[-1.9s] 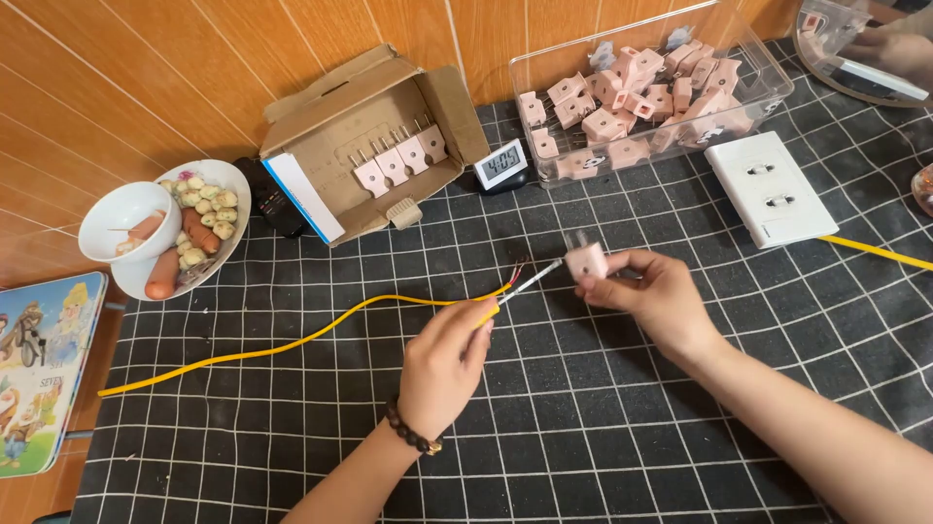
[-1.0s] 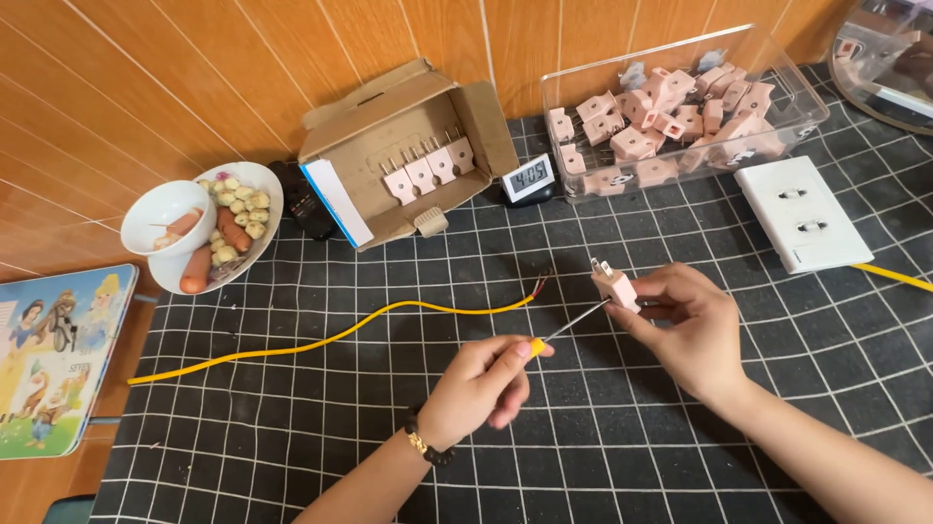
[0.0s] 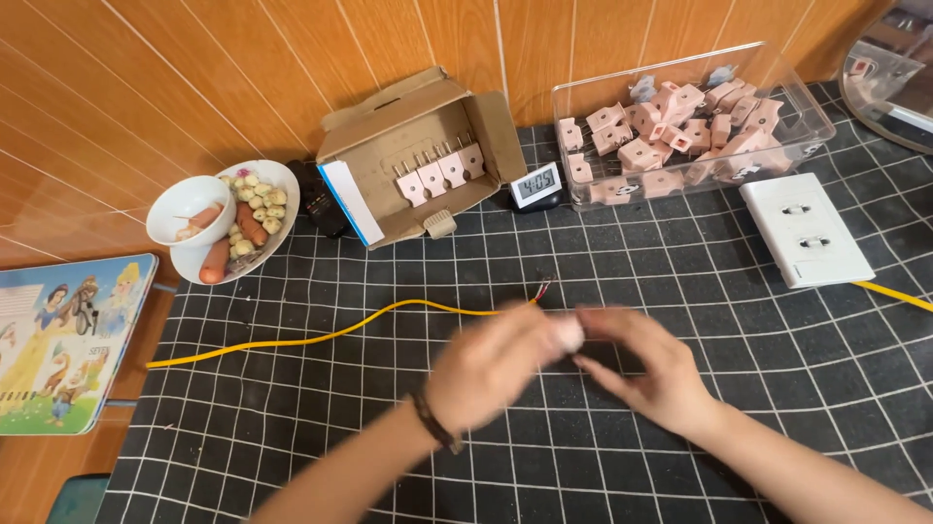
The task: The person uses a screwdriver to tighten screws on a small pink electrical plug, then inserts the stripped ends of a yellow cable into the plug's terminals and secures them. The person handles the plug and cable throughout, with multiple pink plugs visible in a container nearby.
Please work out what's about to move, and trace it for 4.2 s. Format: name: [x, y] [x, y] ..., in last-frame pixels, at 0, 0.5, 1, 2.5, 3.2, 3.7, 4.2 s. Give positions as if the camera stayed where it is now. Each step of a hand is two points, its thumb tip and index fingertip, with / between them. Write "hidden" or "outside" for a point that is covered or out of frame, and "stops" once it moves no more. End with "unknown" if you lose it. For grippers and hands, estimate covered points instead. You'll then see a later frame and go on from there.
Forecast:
yellow and blue screwdriver: [547, 340] [541, 338] [541, 338] [563, 331] [565, 308] [577, 325] [569, 324]
pink electrical plug: [567, 335] hidden hidden [418, 202] stops
pink electrical plug: hidden hidden hidden [635, 319] [639, 304] [650, 300] [653, 298]
left hand: [559, 342]/[549, 353] [414, 178]/[411, 179] [411, 161]/[403, 158] [538, 354]/[571, 319] [552, 322]/[551, 295] [554, 337]/[564, 320] [548, 339]/[572, 324]
right hand: [579, 368]/[583, 323] [587, 363]/[577, 351] [589, 364]/[576, 353] [643, 287]/[613, 285] [660, 302]/[625, 290] [675, 298]/[649, 297] [669, 299]/[662, 297]

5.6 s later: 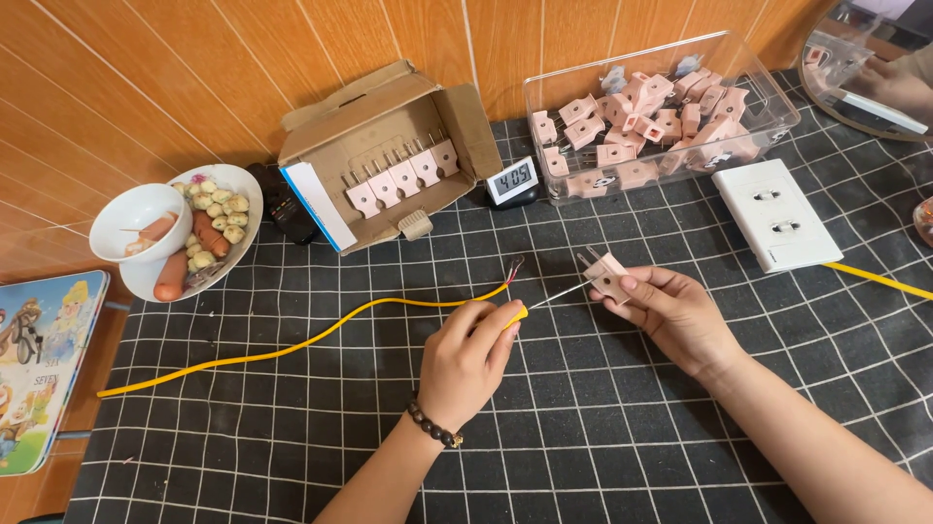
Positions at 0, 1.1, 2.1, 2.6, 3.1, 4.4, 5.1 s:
yellow and blue screwdriver: [523, 311] [537, 316] [537, 326] [533, 315] [524, 306] [522, 306] [532, 311]
pink electrical plug: [609, 278] [610, 208] [603, 276] [598, 271] [610, 265] [618, 272] [614, 278]
left hand: [511, 326]/[519, 307] [516, 314]/[530, 306] [519, 322]/[531, 317] [531, 330]/[528, 306] [520, 318]/[517, 295] [516, 320]/[519, 295] [523, 329]/[524, 303]
right hand: [620, 278]/[606, 276] [605, 297]/[608, 279] [611, 302]/[608, 275] [604, 290]/[605, 262] [635, 263]/[603, 263] [637, 276]/[609, 245] [620, 276]/[601, 269]

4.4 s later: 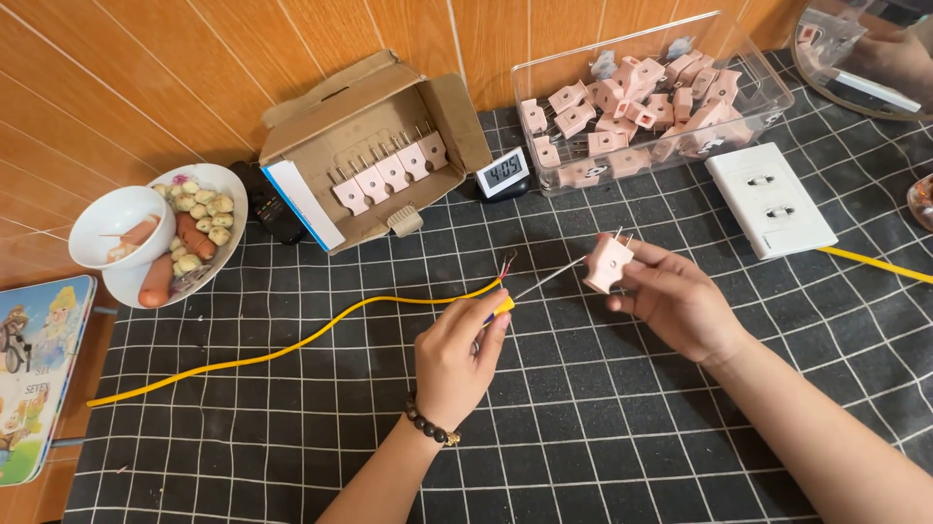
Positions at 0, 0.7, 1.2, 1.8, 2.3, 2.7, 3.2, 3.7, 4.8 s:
yellow and blue screwdriver: [510, 301] [521, 307] [528, 320] [540, 336] [518, 313] [528, 323] [539, 328] [522, 306] [526, 320]
left hand: [504, 317]/[507, 291] [512, 325]/[512, 298] [516, 327]/[526, 313] [520, 319]/[550, 354] [509, 326]/[517, 303] [520, 334]/[524, 308] [539, 346]/[543, 319] [520, 321]/[516, 297] [521, 333]/[518, 311]
right hand: [627, 266]/[598, 235] [611, 267]/[591, 260] [634, 269]/[618, 273] [614, 304]/[629, 274] [619, 262]/[604, 265] [621, 274]/[611, 272] [608, 288]/[613, 268] [601, 277]/[609, 248] [596, 288]/[589, 265]

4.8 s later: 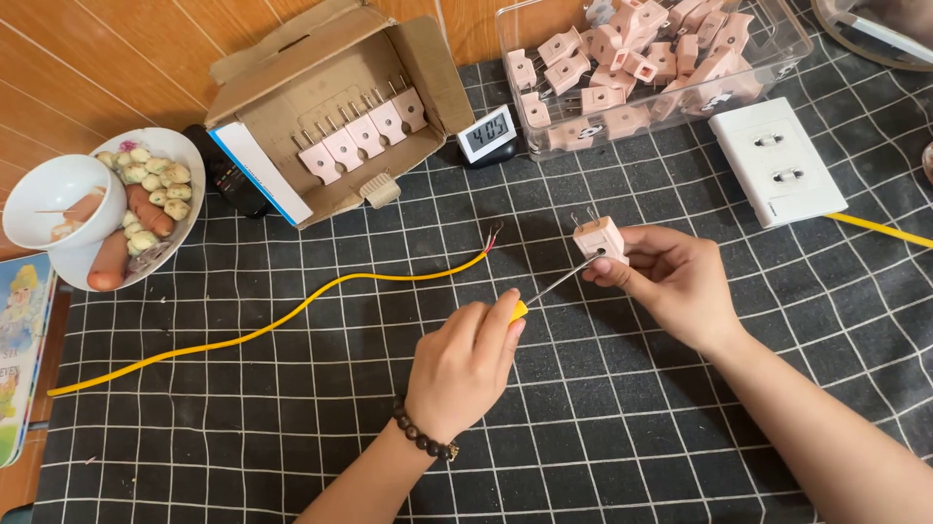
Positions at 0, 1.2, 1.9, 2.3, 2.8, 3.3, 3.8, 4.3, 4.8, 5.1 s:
yellow and blue screwdriver: [523, 307] [526, 292] [518, 287] [513, 281] [513, 284] [510, 285] [519, 290] stops
left hand: [518, 321]/[514, 298] [519, 306]/[523, 279] [498, 295]/[510, 277] [496, 290]/[510, 276] [494, 290]/[509, 282] [486, 282]/[502, 274] [497, 290]/[511, 279] [522, 302]/[509, 263] [511, 296]/[515, 269] [514, 302]/[516, 264]
right hand: [600, 271]/[592, 244] [602, 260]/[621, 244] [600, 259]/[621, 243] [593, 263]/[614, 243] stops

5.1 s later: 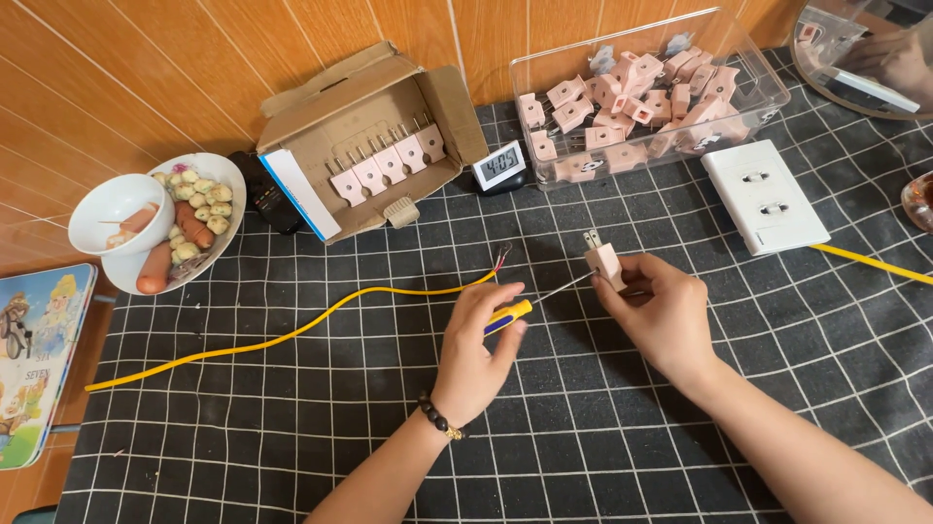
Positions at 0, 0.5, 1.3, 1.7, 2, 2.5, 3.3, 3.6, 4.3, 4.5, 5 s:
yellow and blue screwdriver: [526, 306] [523, 304] [525, 307] [522, 301] [524, 303] [520, 295] [522, 297] [527, 300] [507, 289] [505, 289] [517, 301]
left hand: [519, 319]/[521, 282] [510, 303]/[518, 290] [501, 302]/[509, 288] [509, 307]/[516, 292] [502, 302]/[517, 299] [505, 303]/[513, 285] [512, 311]/[519, 290] [513, 314]/[517, 294] [487, 298]/[496, 283] [486, 297]/[493, 284] [499, 304]/[506, 296]
right hand: [595, 283]/[612, 265] [595, 286]/[609, 268] [595, 283]/[610, 268] [597, 280]/[611, 264] [603, 258]/[599, 257] [610, 254]/[598, 247] [605, 263]/[597, 250] [611, 257]/[599, 251] [607, 258]/[597, 247] [601, 275]/[607, 256] [596, 276]/[589, 257]

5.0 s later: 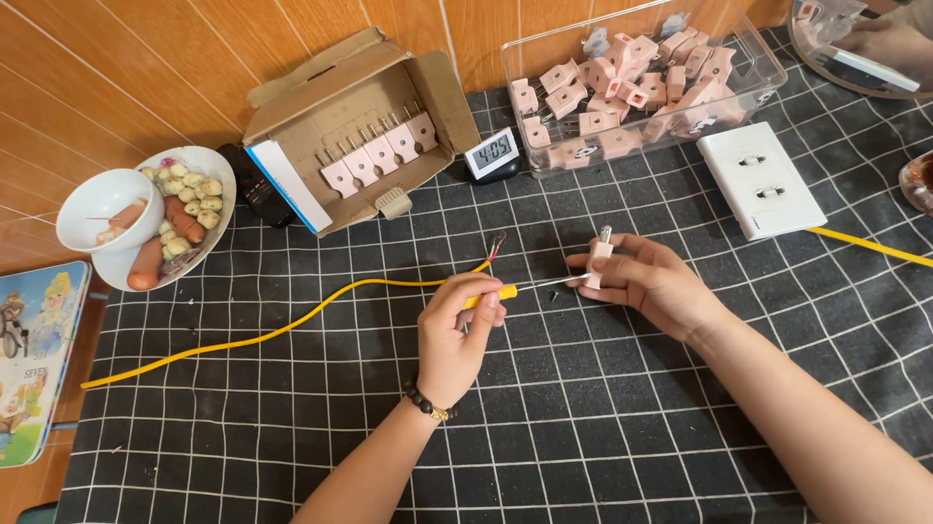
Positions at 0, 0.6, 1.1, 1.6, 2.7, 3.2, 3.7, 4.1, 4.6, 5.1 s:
yellow and blue screwdriver: [512, 291] [514, 292] [513, 293] [502, 287] [505, 289] [505, 291] [505, 292] [504, 292] [493, 278] [505, 295]
pink electrical plug: [598, 263] [594, 264] [597, 266] [607, 259] [651, 232] [644, 235] [653, 232] stops
metal plug prong: hidden hidden hidden [589, 239] [589, 239] [589, 239] [589, 251] [589, 261] [589, 273] [609, 249]
left hand: [493, 295]/[501, 287] [495, 299]/[504, 289] [496, 299]/[506, 291] [482, 292]/[491, 284] [485, 296]/[496, 288] [488, 296]/[497, 287] [487, 296]/[496, 287] [486, 295]/[495, 286] [489, 295]/[481, 270] [505, 305]/[499, 286]
right hand: [591, 264]/[584, 245] [592, 264]/[581, 254] [589, 275]/[582, 252] [603, 265]/[591, 243] [665, 219]/[659, 194] [632, 246]/[632, 216] [583, 281]/[576, 243] [590, 291]/[586, 283] [605, 282]/[599, 269] [608, 257]/[590, 255]

